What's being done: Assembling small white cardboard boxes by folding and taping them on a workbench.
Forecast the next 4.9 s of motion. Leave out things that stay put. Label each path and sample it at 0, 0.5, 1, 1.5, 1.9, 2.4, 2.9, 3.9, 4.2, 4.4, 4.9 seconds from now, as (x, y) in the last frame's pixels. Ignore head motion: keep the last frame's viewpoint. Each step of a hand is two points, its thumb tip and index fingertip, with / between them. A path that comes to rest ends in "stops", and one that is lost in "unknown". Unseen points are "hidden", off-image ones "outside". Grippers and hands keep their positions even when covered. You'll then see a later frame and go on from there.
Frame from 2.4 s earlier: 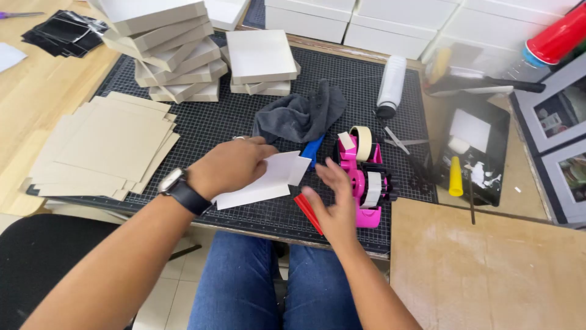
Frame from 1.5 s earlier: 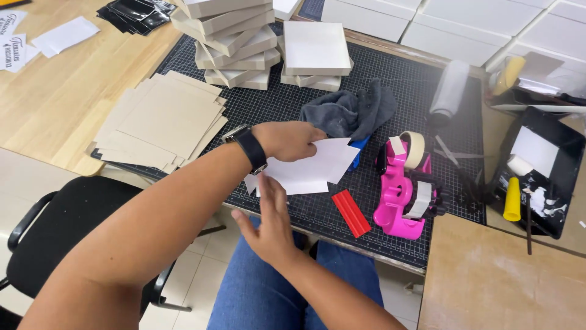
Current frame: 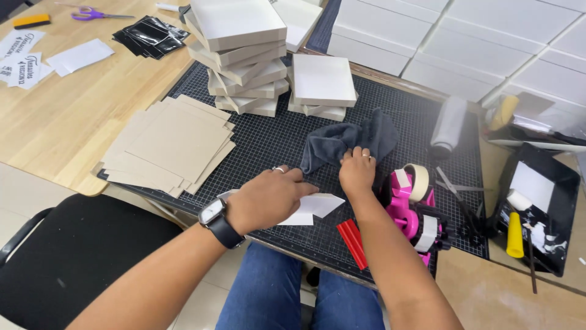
white cardboard box being folded: (291, 205) (289, 207) (289, 207) (288, 209) (286, 206) (288, 206) (293, 202) (294, 201) (296, 199) (300, 197) (307, 198)
blue stapler: hidden hidden (357, 172) (369, 192) stops
left hand: (297, 198)/(311, 192) (298, 201)/(312, 196) (303, 205)/(313, 198) (310, 202)/(314, 200) (323, 203)/(323, 199) (333, 213)/(334, 208) (341, 233)/(342, 213) (342, 232)/(344, 214) (344, 226)/(347, 209) (346, 221)/(351, 206) (349, 220)/(352, 206)
right hand: (341, 159)/(349, 151) (339, 165)/(350, 162) (343, 169)/(349, 170) (354, 206)/(364, 179) (340, 220)/(341, 209) (331, 230)/(333, 210) (332, 231)/(339, 214) (331, 230)/(339, 213) (333, 226)/(339, 211) (334, 222)/(342, 206) (336, 221)/(344, 206)

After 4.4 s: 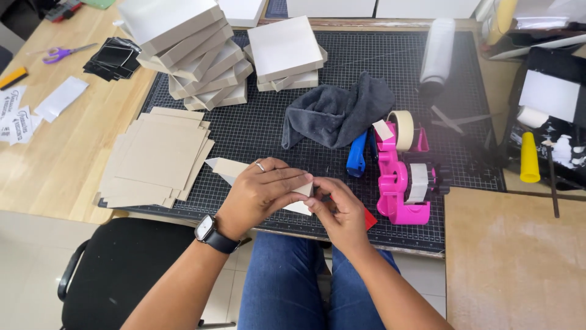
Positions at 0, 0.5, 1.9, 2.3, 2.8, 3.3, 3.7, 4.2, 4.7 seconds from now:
short piece of masking tape: (418, 173) (418, 173) (418, 173) (418, 173) (418, 173) (418, 173) (395, 174) (313, 192) (310, 193)
left hand: (311, 198)/(312, 180) (313, 196)/(313, 180) (313, 201)/(314, 180) (310, 201)/(311, 178) (308, 203)/(302, 186) stops
right hand: (309, 198)/(313, 181) (309, 197)/(314, 180) (312, 199)/(314, 183) (311, 200)/(316, 182) (311, 203)/(315, 183) (431, 171)/(438, 170) (394, 177)/(397, 176) (318, 189)/(321, 154) (315, 189)/(320, 157)

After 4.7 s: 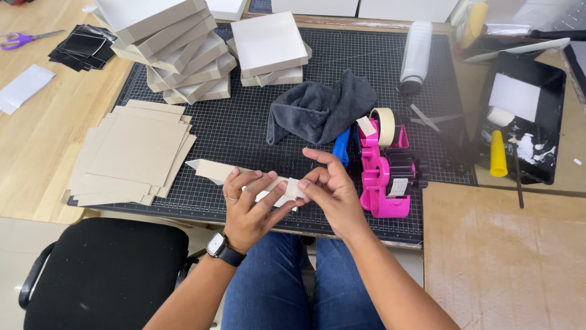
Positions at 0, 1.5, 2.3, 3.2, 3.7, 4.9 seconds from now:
white cardboard box being folded: (245, 182) (245, 182) (245, 181) (248, 180) (251, 203) (278, 245)
red plastic squeegee: (352, 205) (352, 205) (352, 205) (332, 198) (322, 193) (297, 198)
left hand: (294, 200)/(287, 185) (293, 202)/(288, 186) (293, 201)/(287, 184) (290, 173)/(298, 162) (235, 164)/(250, 148) (276, 191)/(288, 177)
right hand: (301, 184)/(306, 152) (299, 190)/(293, 173) (299, 181)/(293, 181) (315, 184)/(312, 175) (322, 201)/(325, 178) (307, 184)/(307, 155)

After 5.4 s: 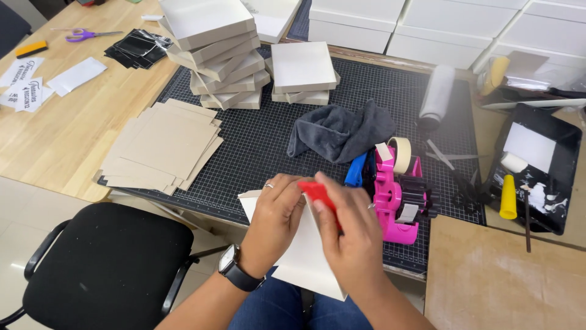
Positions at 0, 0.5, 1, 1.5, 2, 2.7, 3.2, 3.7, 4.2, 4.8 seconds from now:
white cardboard box being folded: (302, 243) (298, 229) (273, 189) (288, 183) (308, 181) (309, 175) stops
red plastic squeegee: (320, 199) (368, 178) (334, 201) (336, 196) stops
left hand: (306, 192)/(316, 185) (295, 181)/(306, 172) (276, 145)/(265, 110) (277, 138)/(270, 109) (310, 167)/(299, 136) (325, 217)/(329, 189) stops
right hand: (321, 203)/(320, 176) (365, 177)/(382, 154) (325, 218)/(330, 196) (276, 234)/(276, 223) (329, 215)/(322, 208) (327, 210)/(321, 208) (328, 212)/(320, 210) (331, 213)/(324, 202) (331, 220)/(335, 207) (408, 215)/(416, 213)

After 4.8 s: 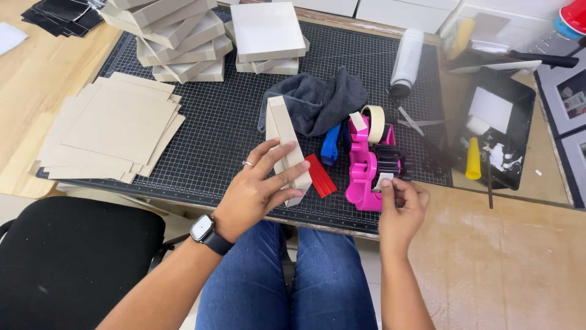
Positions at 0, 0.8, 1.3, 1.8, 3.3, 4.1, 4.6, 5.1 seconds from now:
white cardboard box being folded: (287, 149) (282, 148) (281, 148) (283, 149) (283, 154) (288, 155) (267, 162) (282, 175)
red plastic squeegee: (320, 175) (320, 175) (320, 175) (320, 175) (320, 175) (320, 175) (319, 173) (302, 194)
short piece of masking tape: (385, 181) (304, 185) (304, 183) (303, 186) (301, 187) hidden hidden hidden
left hand: (304, 192)/(310, 165) (302, 194)/(309, 167) (301, 193)/(308, 167) (301, 192)/(315, 168) (295, 202)/(307, 177) (287, 198)/(310, 171) (269, 197)/(288, 187) (267, 202)/(264, 192)
right hand: (385, 183)/(392, 181) (311, 185)/(333, 161) (309, 182)/(331, 162) (309, 181)/(330, 164) (295, 191)/(303, 195) (310, 195)/(310, 184) (321, 188)/(330, 161) (323, 192)/(321, 183)

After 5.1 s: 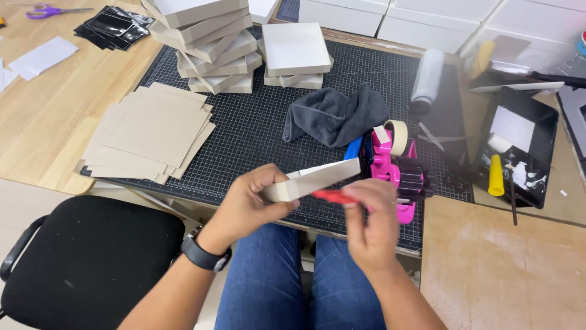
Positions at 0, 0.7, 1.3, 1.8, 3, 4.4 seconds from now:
white cardboard box being folded: (309, 181) (322, 183) (288, 173) (293, 184) (302, 183) (300, 179)
red plastic squeegee: (335, 196) (305, 203) (337, 192) hidden (345, 196) (345, 196)
thin dark-handled glue brush: (512, 196) (512, 196) (512, 196) (512, 196) (528, 181) (493, 215)
left hand: (294, 206)/(292, 196) (308, 214)/(303, 205) (300, 227)/(307, 226) (313, 206)/(318, 195) (303, 170)/(316, 161) (325, 168)/(314, 170)
right hand: (349, 198)/(348, 189) (321, 205)/(311, 194) (345, 193)/(354, 173) (328, 197)/(332, 176) (531, 187)/(541, 185) (511, 221)/(500, 213)

